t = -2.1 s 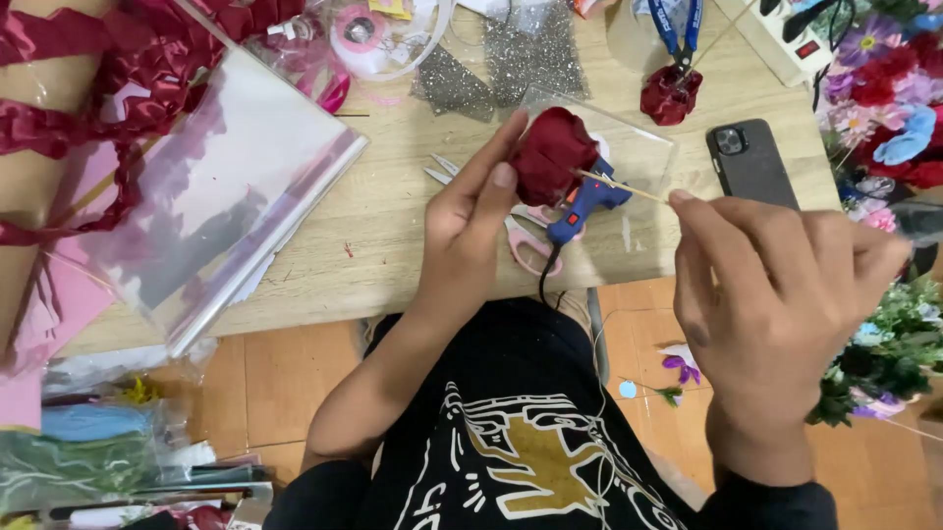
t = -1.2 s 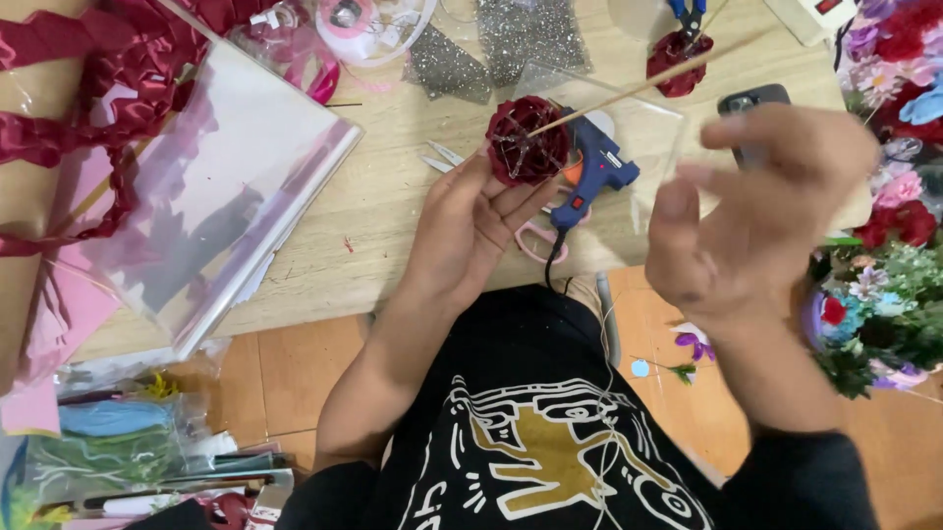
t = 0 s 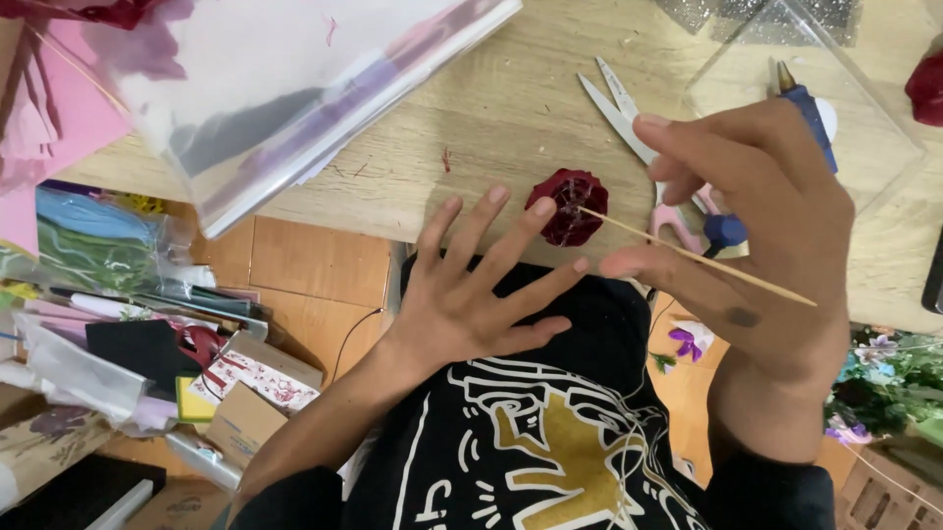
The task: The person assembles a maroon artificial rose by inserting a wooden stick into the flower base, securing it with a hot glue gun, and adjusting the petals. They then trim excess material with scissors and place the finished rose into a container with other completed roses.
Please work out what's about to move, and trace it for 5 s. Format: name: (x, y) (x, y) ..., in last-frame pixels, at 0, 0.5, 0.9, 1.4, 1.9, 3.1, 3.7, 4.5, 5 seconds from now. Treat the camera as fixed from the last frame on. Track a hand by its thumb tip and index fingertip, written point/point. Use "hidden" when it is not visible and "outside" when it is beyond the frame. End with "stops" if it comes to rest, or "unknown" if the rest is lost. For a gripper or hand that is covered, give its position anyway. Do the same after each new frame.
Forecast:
maroon satin rose on a wooden stick: (569, 208) (577, 197) (592, 185) (601, 185) (608, 179) (624, 212) (623, 210) (626, 208) (710, 218)
left hand: (580, 323)/(583, 257) (626, 292)/(625, 228) (662, 244)/(644, 242) (663, 232)/(652, 226) (678, 229)/(659, 227) (668, 218)/(660, 217) (671, 213)/(660, 217) (668, 204)/(655, 209) outside
right hand: (605, 270)/(646, 131) (606, 246)/(636, 205) (621, 253)/(611, 200) (628, 217)/(631, 215) (603, 256)/(621, 243) (600, 239)/(629, 186) (595, 213)/(635, 182) (598, 205)/(594, 198) outside

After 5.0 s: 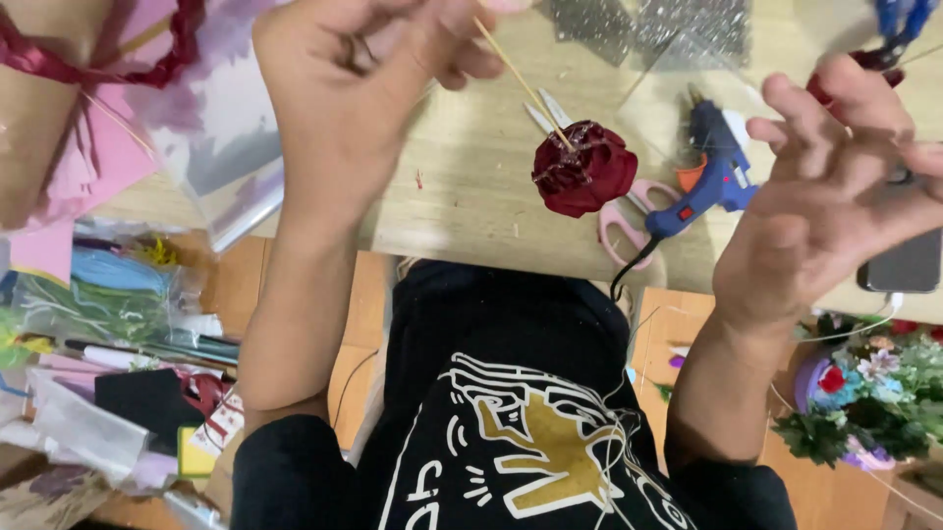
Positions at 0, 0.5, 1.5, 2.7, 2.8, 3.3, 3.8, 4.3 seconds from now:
maroon satin rose on a wooden stick: (584, 168) outside (643, 162) (623, 150) (610, 129) (511, 209) (518, 173) (518, 143)
left hand: outside/(483, 19) outside outside outside outside (538, 154)/(525, 144) (529, 153)/(519, 138) (546, 160)/(539, 141)
right hand: (793, 233)/(909, 148) (773, 170)/(850, 134) (699, 231)/(874, 206) (768, 285)/(886, 228) (788, 285)/(914, 203) (603, 215)/(618, 187) (516, 228)/(556, 172) (526, 231)/(584, 143)

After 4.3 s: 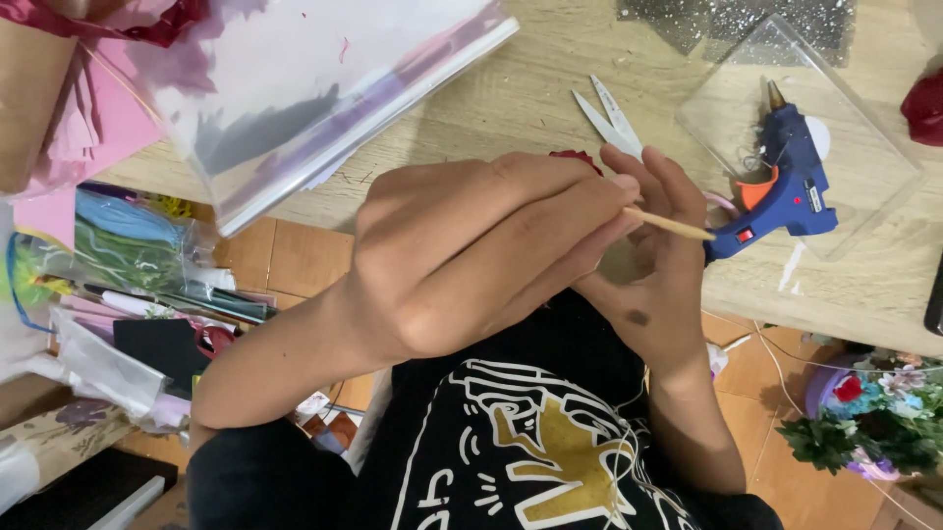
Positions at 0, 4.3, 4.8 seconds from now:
maroon satin rose on a wooden stick: (575, 165) outside outside
right hand: (565, 250)/(647, 159) (811, 272)/(815, 280) (811, 271)/(837, 271)

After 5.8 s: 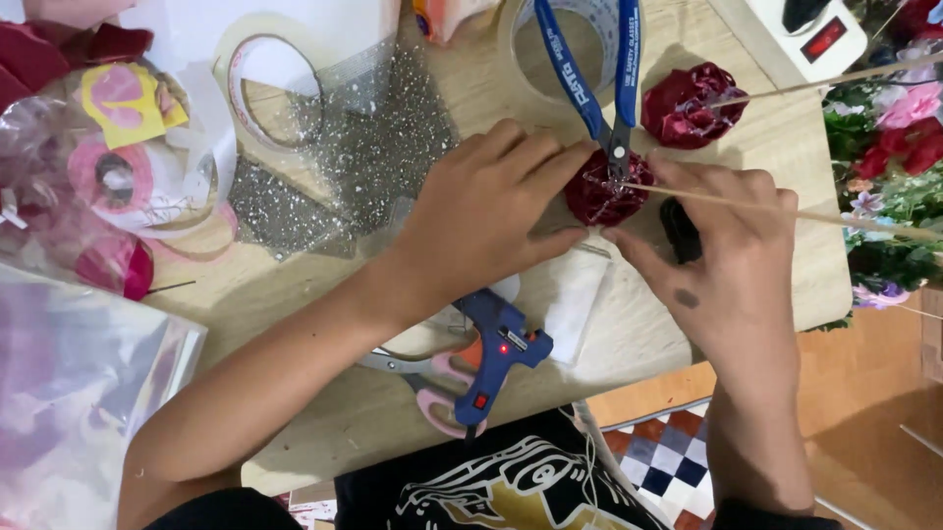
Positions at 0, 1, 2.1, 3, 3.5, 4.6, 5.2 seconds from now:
left hand: (594, 232)/(585, 149) (591, 212)/(578, 151) (587, 215)/(567, 155) (596, 213)/(576, 151) (590, 213)/(573, 149) (590, 214)/(578, 147) (596, 223)/(578, 149)
right hand: (606, 229)/(648, 159) (662, 226)/(712, 165) (705, 186)/(721, 161) (685, 205)/(697, 170) (711, 205)/(708, 181) (705, 204)/(718, 177) (703, 188)/(707, 179)

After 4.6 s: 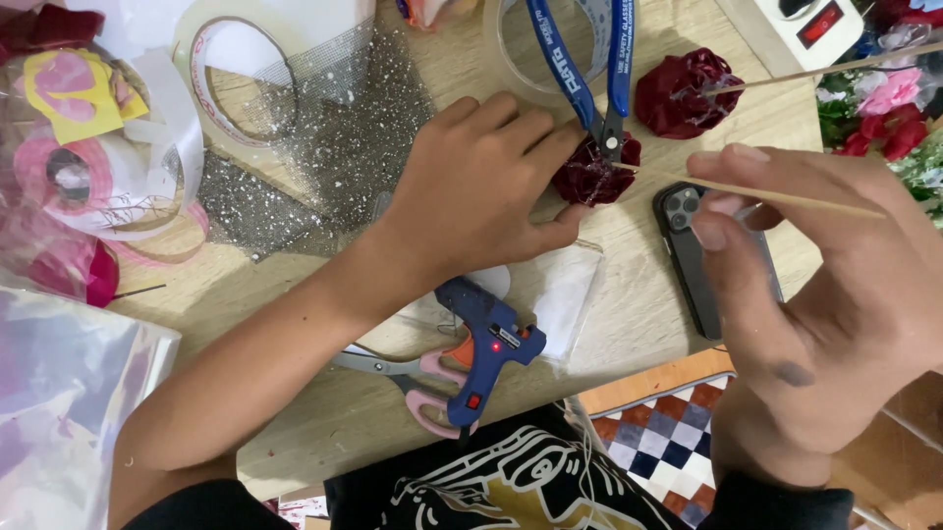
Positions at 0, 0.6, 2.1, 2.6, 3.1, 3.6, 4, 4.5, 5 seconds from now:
maroon satin rose on a wooden stick: (595, 168) (592, 168) (597, 166) (575, 164) stops
maroon satin rose on a wooden stick: (687, 94) (687, 94) (687, 94) (687, 94) (687, 94) (710, 297) (732, 494) outside outside
left hand: (585, 204)/(573, 135) (592, 213)/(573, 137) (597, 209)/(571, 127) (523, 178)/(483, 105) (484, 159)/(469, 108) (396, 482)/(384, 426) outside outside outside
right hand: (711, 194)/(724, 165) (707, 177)/(712, 167) (702, 202)/(783, 134) (816, 222)/(838, 223) (852, 131)/(900, 98) unknown

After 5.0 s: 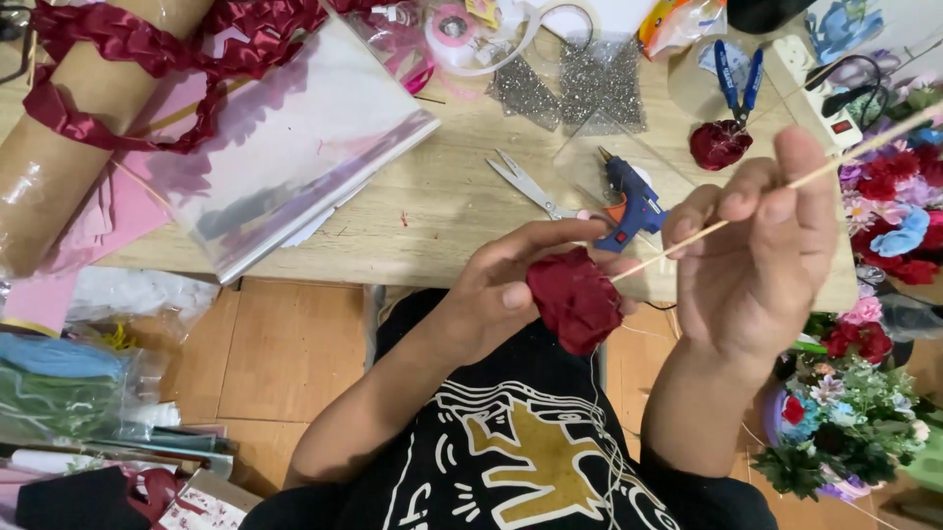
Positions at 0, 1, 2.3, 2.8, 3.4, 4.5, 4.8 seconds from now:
maroon satin rose on a wooden stick: (575, 299) (556, 198) (616, 192) (606, 315) (606, 328) (552, 244) (546, 210)
left hand: (531, 296)/(599, 231) (549, 229)/(532, 184) (575, 240)/(597, 236) (553, 291)/(576, 265) (548, 291)/(576, 282) (531, 243)/(536, 220) (528, 226)/(535, 216)
right hand: (761, 205)/(777, 137) (588, 282)/(588, 273) (603, 233)/(655, 195) (524, 321)/(581, 264) (563, 372)/(634, 303) (631, 299)/(635, 290) (591, 271)/(603, 277)

